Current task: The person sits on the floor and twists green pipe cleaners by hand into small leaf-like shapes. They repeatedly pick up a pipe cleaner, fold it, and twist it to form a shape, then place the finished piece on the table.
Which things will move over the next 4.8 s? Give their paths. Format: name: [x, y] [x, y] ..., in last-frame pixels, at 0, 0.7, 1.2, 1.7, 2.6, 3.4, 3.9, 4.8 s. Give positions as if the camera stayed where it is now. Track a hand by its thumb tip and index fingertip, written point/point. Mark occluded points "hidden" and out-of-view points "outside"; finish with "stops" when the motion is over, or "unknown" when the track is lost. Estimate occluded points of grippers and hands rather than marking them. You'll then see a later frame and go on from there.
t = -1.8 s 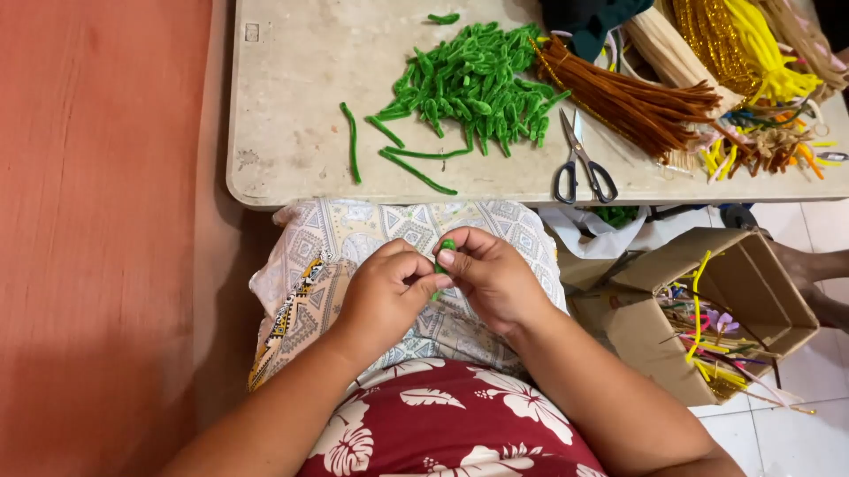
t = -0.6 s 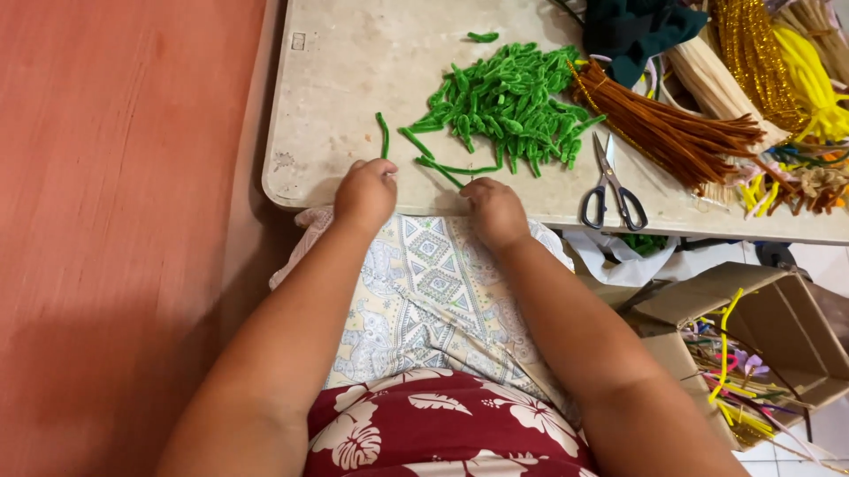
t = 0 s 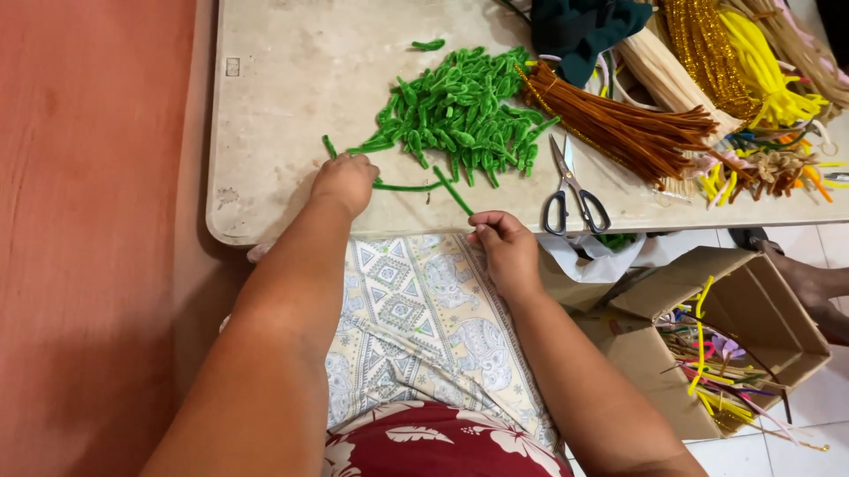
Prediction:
long green pipe cleaner: [458, 197] [457, 211] [415, 331] [412, 424] [387, 457] [376, 427] [385, 444] [367, 469]
short green pipe cleaner: [369, 148] [348, 157] [383, 288] [422, 330] [410, 352] [390, 339] [405, 347] [398, 358]
left hand: [362, 174]/[371, 182] [343, 152]/[339, 146] [384, 279]/[383, 255] [420, 323]/[423, 299] [419, 338]/[418, 317] [397, 318]/[397, 304] [411, 329]/[412, 314] [409, 320]/[408, 301]
right hand: [482, 229]/[473, 220] [485, 227]/[476, 218] [462, 291]/[463, 268] [447, 318]/[457, 308] [434, 338]/[437, 333] [441, 344]/[449, 340] [430, 337]/[430, 328] [405, 371]/[400, 376]

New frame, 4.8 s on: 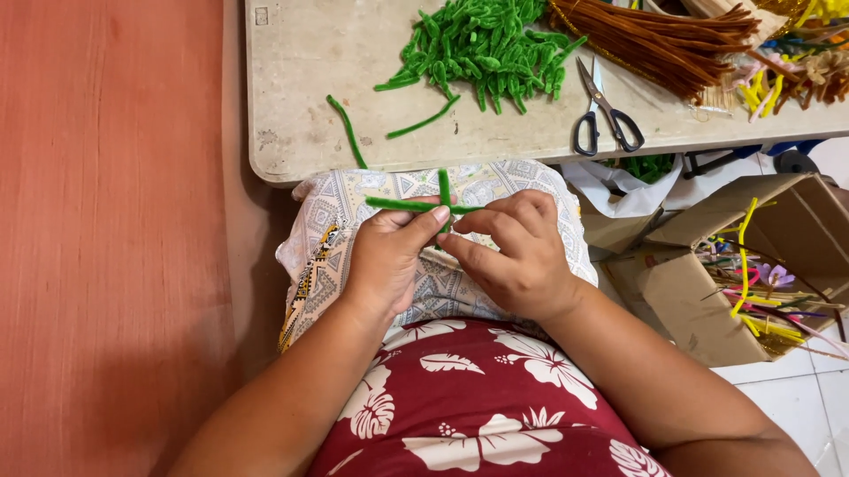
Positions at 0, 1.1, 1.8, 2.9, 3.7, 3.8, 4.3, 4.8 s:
long green pipe cleaner: [435, 208] [451, 225] [458, 218] [460, 228] [465, 246] [465, 246] [459, 235] [466, 236]
short green pipe cleaner: [444, 207] [466, 214] [475, 212] [462, 228] [477, 260] [478, 261] [460, 241] [470, 236]
left hand: [447, 212]/[445, 198] [449, 234]/[457, 225] [458, 219]/[464, 210] [445, 223]/[449, 220] [465, 259]/[468, 238] [464, 258]/[472, 238] [456, 248]/[443, 258] [429, 235]/[428, 234]
right hand: [449, 237]/[444, 242] [470, 215]/[476, 207] [476, 213]/[480, 203] [468, 231]/[471, 226] [471, 255]/[469, 255] [470, 255]/[469, 256] [462, 257]/[462, 257] [476, 246]/[475, 244]

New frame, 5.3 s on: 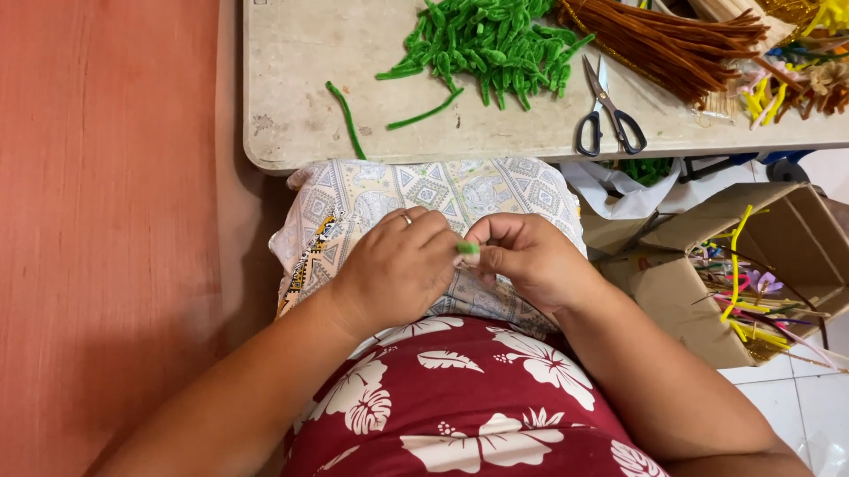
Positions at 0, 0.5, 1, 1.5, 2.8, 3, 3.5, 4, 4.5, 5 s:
long green pipe cleaner: [467, 248] [454, 238] [443, 224] [442, 226] [446, 228] [463, 241] [458, 233] [451, 253] [455, 247] [455, 238]
short green pipe cleaner: [470, 249] [458, 241] [456, 235] [454, 235] [455, 246] [470, 265] [455, 238] [451, 254] [455, 249] [452, 240]
left hand: [459, 257]/[451, 252] [449, 238]/[443, 260] [439, 229]/[436, 241] [441, 232]/[438, 239] [446, 245]/[442, 252] [453, 261]/[448, 261] [439, 231]/[439, 234] [432, 244]/[435, 249] [438, 241]/[440, 244] [438, 210]/[439, 207]
right hand: [463, 259]/[465, 256] [463, 243]/[464, 242] [467, 250]/[466, 226] [469, 228]/[465, 229] [462, 241]/[465, 218] [457, 232]/[459, 221] [473, 227]/[475, 228] [459, 255]/[461, 249] [459, 252]/[457, 249] [462, 236]/[464, 224]

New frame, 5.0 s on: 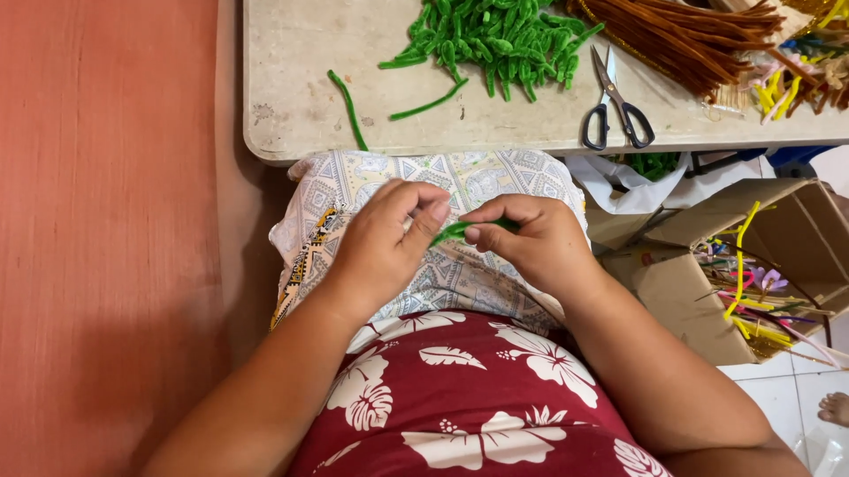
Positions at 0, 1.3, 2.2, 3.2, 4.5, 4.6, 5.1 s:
long green pipe cleaner: [459, 232] [450, 210] [469, 215] [468, 225] [459, 227] stops
short green pipe cleaner: [456, 233] [454, 208] [473, 217] [465, 229] [459, 229] stops
left hand: [443, 203]/[444, 199] [452, 218]/[438, 233] [474, 228]/[457, 239] [452, 224]/[457, 225] [442, 219]/[444, 222] [442, 223]/[446, 225] [441, 216]/[446, 221]
right hand: [467, 229]/[468, 217] [479, 208]/[481, 191] [466, 233]/[467, 205] [472, 227]/[479, 215] [457, 253]/[466, 224] [462, 243]/[471, 223] [472, 231]/[478, 217]

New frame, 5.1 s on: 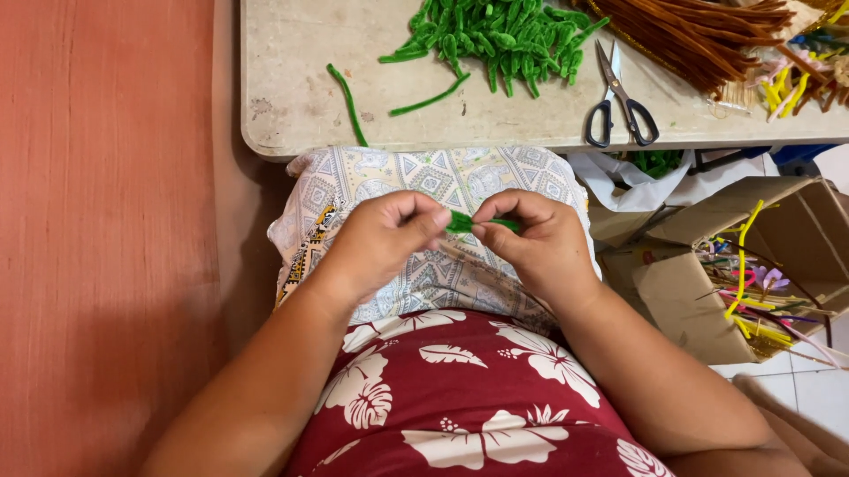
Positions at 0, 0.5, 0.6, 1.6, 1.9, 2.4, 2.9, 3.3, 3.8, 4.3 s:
long green pipe cleaner: [460, 223] [472, 242] [472, 243] [473, 214] [483, 215] [477, 211] [486, 231] [480, 228] [486, 236] [477, 218]
short green pipe cleaner: [460, 224] [472, 244] [472, 244] [471, 216] [479, 218] [477, 215] [484, 233] [478, 229] [484, 236] [474, 218]
left hand: [442, 214]/[447, 219] [448, 253]/[452, 253] [449, 254]/[454, 254] [463, 222]/[465, 228] [462, 226]/[462, 233] [465, 230]/[462, 225] [470, 239]/[469, 252] [454, 225]/[452, 230] [464, 232]/[458, 240] [455, 219]/[452, 222]
right hand: [473, 230]/[479, 216] [466, 248]/[466, 239] [466, 248]/[467, 239] [479, 223]/[490, 209] [481, 224]/[491, 186] [481, 222]/[480, 220] [481, 241]/[481, 238] [510, 222]/[487, 213] [477, 247]/[480, 233] [532, 215]/[497, 196]

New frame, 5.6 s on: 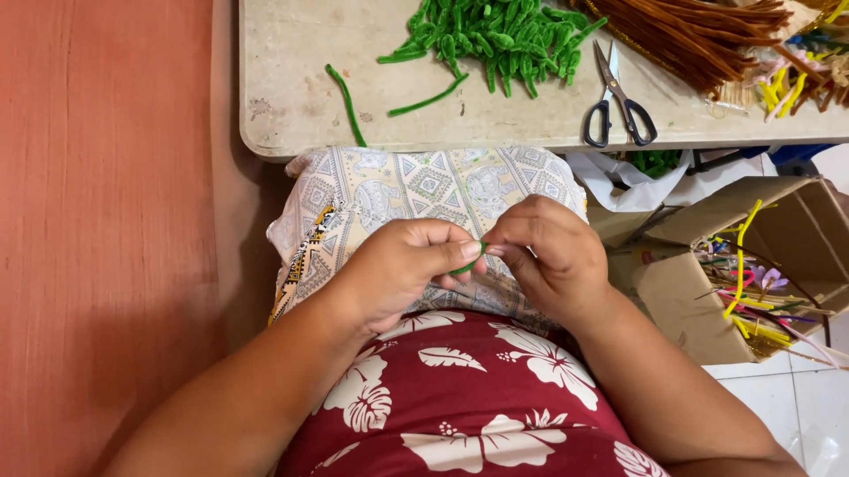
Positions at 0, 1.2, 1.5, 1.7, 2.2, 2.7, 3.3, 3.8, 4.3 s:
long green pipe cleaner: [478, 253] [491, 248] [485, 246] [477, 257] [486, 240] [476, 260] [480, 240] [470, 211] [461, 220]
short green pipe cleaner: [478, 253] [491, 248] [485, 246] [477, 257] [486, 240] [476, 260] [480, 240] [470, 211] [461, 220]
left hand: [477, 250]/[481, 264] [469, 243]/[468, 245] [465, 252]/[469, 263] [470, 255]/[474, 267] [466, 242]/[465, 237] [468, 253]/[470, 266] [458, 252]/[460, 256] [458, 212]/[466, 213] [456, 199]/[457, 221]
right hand: [485, 244]/[485, 241] [509, 237]/[493, 240] [490, 251]/[490, 249] [481, 252]/[482, 247] [508, 230]/[492, 234] [491, 251]/[485, 254] [486, 254]/[486, 199] [497, 213]/[487, 207] [467, 233]/[466, 240]

